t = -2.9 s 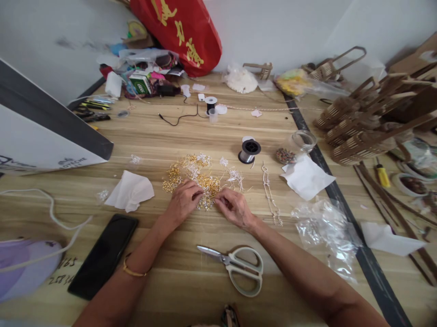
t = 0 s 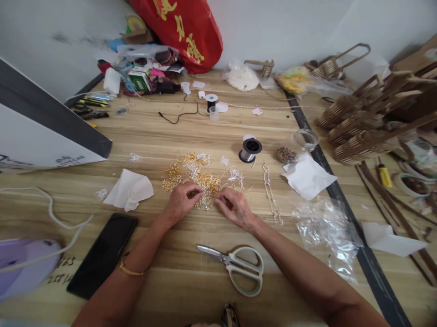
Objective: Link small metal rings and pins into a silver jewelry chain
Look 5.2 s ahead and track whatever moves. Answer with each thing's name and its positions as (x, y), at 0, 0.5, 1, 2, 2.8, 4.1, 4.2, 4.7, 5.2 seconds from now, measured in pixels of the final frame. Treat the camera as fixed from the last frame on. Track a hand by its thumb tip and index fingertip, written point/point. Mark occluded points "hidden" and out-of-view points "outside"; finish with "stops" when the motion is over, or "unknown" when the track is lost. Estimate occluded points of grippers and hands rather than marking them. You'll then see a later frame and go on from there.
left hand: (202, 193)/(203, 194) (203, 192)/(203, 193) (203, 192)/(203, 193) (209, 197)/(210, 198) stops

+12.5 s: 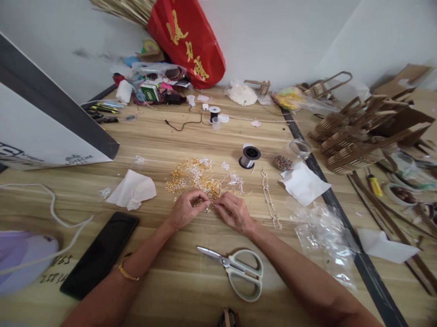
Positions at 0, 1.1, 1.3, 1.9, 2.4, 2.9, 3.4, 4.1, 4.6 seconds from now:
thin silver chain with wire end: (213, 204) (215, 204) (215, 205) (215, 204) (219, 200) (219, 200) (227, 211) stops
left hand: (209, 201)/(208, 204) (199, 194)/(200, 195) stops
right hand: (217, 206)/(214, 207) (217, 205)/(214, 206) (217, 205)/(214, 206) (217, 205)/(214, 205) (220, 200)/(218, 202) (220, 200)/(218, 201) (222, 194)/(222, 196) (225, 189)/(226, 193) (226, 188)/(226, 193)

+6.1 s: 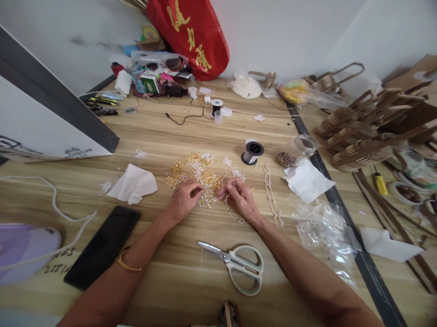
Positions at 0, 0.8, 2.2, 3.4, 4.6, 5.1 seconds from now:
thin silver chain with wire end: (229, 208) (230, 207) (224, 204) (226, 199) stops
left hand: (204, 189)/(204, 192) (204, 190)/(206, 189) (226, 207)/(225, 206) (223, 201)/(223, 203) stops
right hand: (229, 185)/(228, 189) (228, 186)/(227, 189) (227, 199)/(224, 199) (228, 190)/(228, 193) stops

